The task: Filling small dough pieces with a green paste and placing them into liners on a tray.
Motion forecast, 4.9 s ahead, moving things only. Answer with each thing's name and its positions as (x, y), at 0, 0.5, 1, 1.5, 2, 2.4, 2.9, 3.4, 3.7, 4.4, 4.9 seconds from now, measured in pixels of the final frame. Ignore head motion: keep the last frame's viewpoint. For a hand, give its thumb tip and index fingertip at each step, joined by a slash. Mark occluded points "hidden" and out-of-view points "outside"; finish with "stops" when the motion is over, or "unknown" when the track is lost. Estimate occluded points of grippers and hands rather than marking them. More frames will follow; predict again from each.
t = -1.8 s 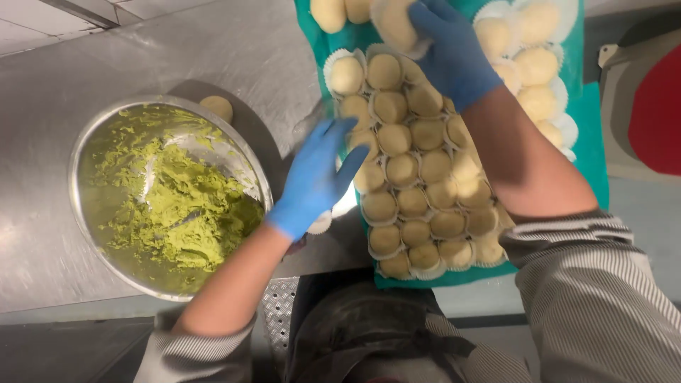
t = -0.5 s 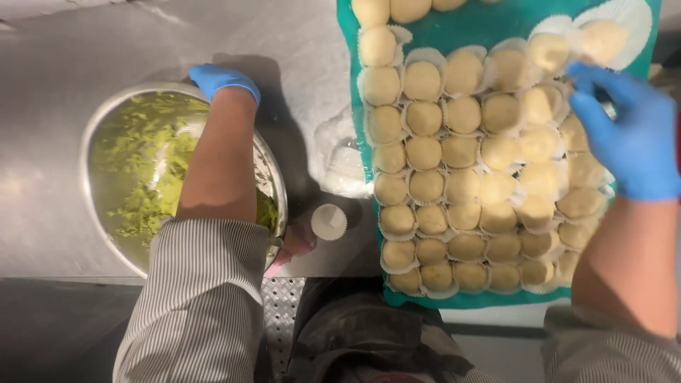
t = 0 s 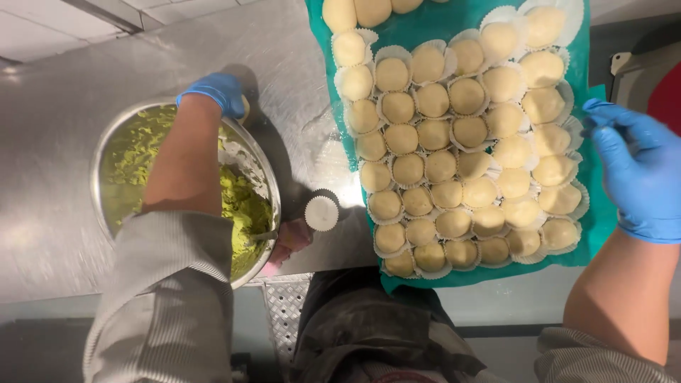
pale dough piece: (240, 106) (243, 94) (376, 236) (348, 288) (372, 306) (369, 284) (355, 280) (341, 283) (333, 272) (163, 304) (204, 278)
metal spoon: (262, 236) (262, 236) (262, 236) (262, 236) (262, 236) (262, 236) (262, 236) (262, 236) (262, 234) (263, 229) (229, 262)
left hand: (232, 113)/(231, 107) (241, 97)/(246, 94) (353, 265)/(345, 258) (331, 342)/(304, 288) (347, 336)/(339, 297) (338, 329)/(335, 291) (322, 315)/(318, 281) (303, 322)/(302, 298) (279, 319)/(268, 280) (126, 325)/(146, 291) (161, 293)/(182, 272)
right hand: (598, 131)/(598, 110) (618, 172)/(617, 150) (385, 228)/(372, 212) (358, 283)/(344, 251) (381, 323)/(365, 293) (389, 284)/(388, 272) (379, 274)/(384, 279) (361, 279)/(351, 274) (345, 271)/(344, 268) (276, 214)/(294, 197) (244, 241)/(248, 240)

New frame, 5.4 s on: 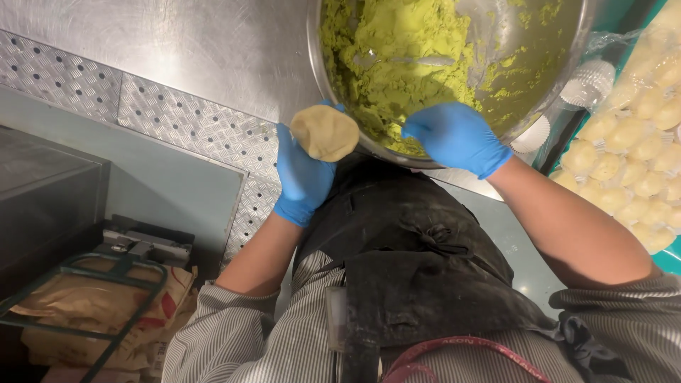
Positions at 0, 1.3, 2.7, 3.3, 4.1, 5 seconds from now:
pale dough piece: (325, 133) (357, 74) (406, 120) (526, 204) (599, 242) (666, 216)
metal spoon: (402, 132) (482, 126) (461, 149) (557, 118) stops
left hand: (280, 123)/(316, 111) (360, 77)/(351, 43) (403, 114)/(410, 88) (525, 217)/(558, 188) (627, 249)/(645, 234) outside
right hand: (413, 128)/(416, 136) (503, 143)/(504, 153) (472, 151)/(475, 153) (563, 220)/(567, 219) (630, 255)/(637, 256) (672, 237)/outside

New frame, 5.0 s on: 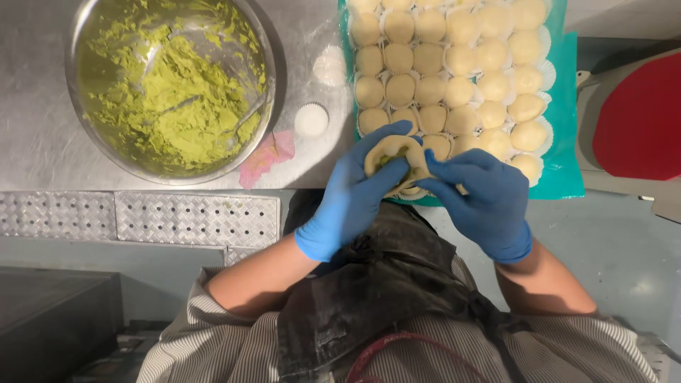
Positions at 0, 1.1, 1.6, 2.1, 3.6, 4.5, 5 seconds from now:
pale dough piece: (396, 165) (419, 204) (408, 196) (409, 190) (403, 203) (473, 198) (548, 192)
left hand: (401, 169)/(409, 130) (420, 199)/(437, 164) (406, 192)/(437, 184) (409, 190)/(439, 150) (359, 132)/(447, 147) (370, 136)/(365, 119) (325, 130)/(310, 129)
right hand: (426, 178)/(431, 162) (424, 213)/(427, 183) (423, 214)/(429, 206) (423, 209)/(431, 198) (402, 209)/(412, 195) (497, 164)/(490, 188) (534, 179)/(543, 156)

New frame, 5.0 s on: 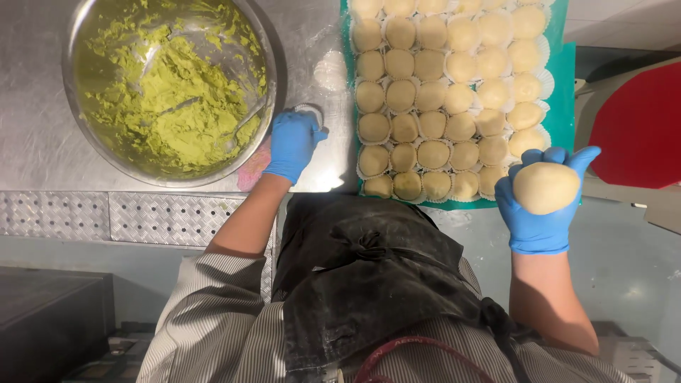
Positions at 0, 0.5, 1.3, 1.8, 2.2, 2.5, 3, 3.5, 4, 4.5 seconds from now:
pale dough piece: (546, 187) (447, 192) (483, 182) (443, 146) (421, 117) (424, 38) outside outside stops
white paper liner: (308, 115) (440, 165) (408, 157) (435, 139) (422, 109) (422, 31) outside outside stops
left hand: (324, 129)/(309, 127) (410, 160)/(415, 155) (405, 142)/(416, 128) (424, 124)/(439, 115) (409, 89)/(421, 87) (353, 91)/(364, 75) (291, 127)/(312, 121) (288, 118)/(306, 109) (287, 109)/(305, 102) (274, 108)/(285, 97)
right hand: (531, 174)/(540, 152) (456, 175)/(441, 167) (501, 161)/(469, 156) (450, 149)/(464, 120) (416, 131)/(436, 81) outside outside outside outside outside

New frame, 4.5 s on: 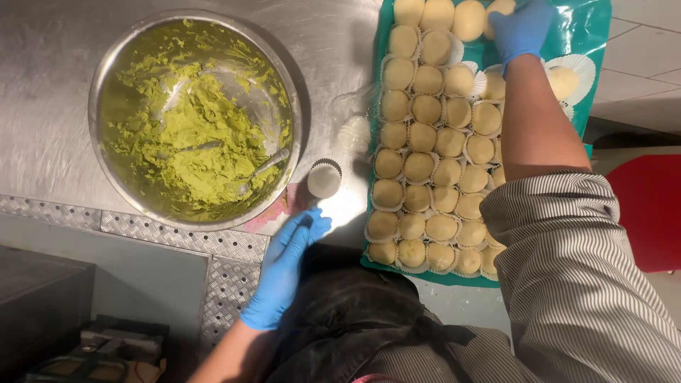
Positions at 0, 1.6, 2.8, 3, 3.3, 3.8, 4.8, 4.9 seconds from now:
pale dough piece: (499, 16) (659, 66) (452, 358) (452, 354) (437, 368) (460, 364) outside outside
left hand: (304, 232)/(316, 213) outside (438, 367)/(448, 355) (427, 381)/(430, 345) outside/(442, 359) outside/(441, 371) outside outside
right hand: (494, 14)/(510, 18) outside (454, 355)/(467, 329) (466, 340)/(466, 337) (438, 347)/(445, 340) (462, 361)/(463, 356) (414, 380)/(443, 351) (434, 364)/(439, 359)

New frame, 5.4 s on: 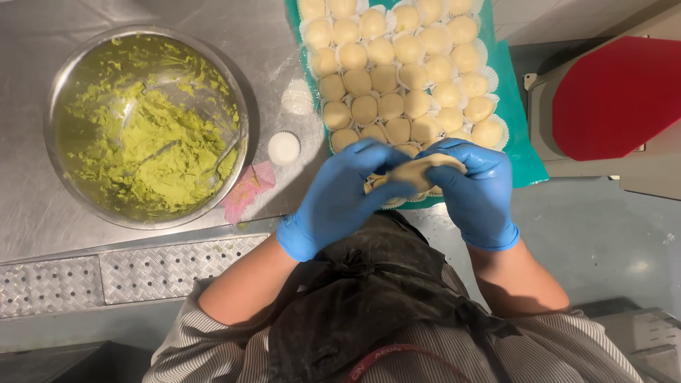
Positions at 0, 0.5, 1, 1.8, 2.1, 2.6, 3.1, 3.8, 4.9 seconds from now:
pale dough piece: (424, 173) (388, 188) (183, 225) (106, 198) (115, 199) (110, 200) (108, 198) (173, 154) (126, 185)
metal spoon: (226, 155) (226, 155) (258, 146) (271, 122) (268, 129) (265, 135) (268, 151) (269, 147) (282, 122)
left hand: (417, 185)/(410, 159) (382, 206)/(389, 160) (165, 229)/(170, 216) (48, 210)/(87, 183) (58, 210)/(95, 184) (54, 207)/(91, 184) (50, 206)/(90, 183) (141, 129)/(183, 117) (115, 185)/(130, 169)
right hand: (430, 164)/(423, 157) (392, 181)/(393, 182) (243, 146)/(252, 136) (253, 120)/(263, 121) (259, 125)/(264, 130) (243, 129)/(244, 133) (237, 142)/(242, 148) (234, 162)/(225, 153) (267, 116)/(260, 114)

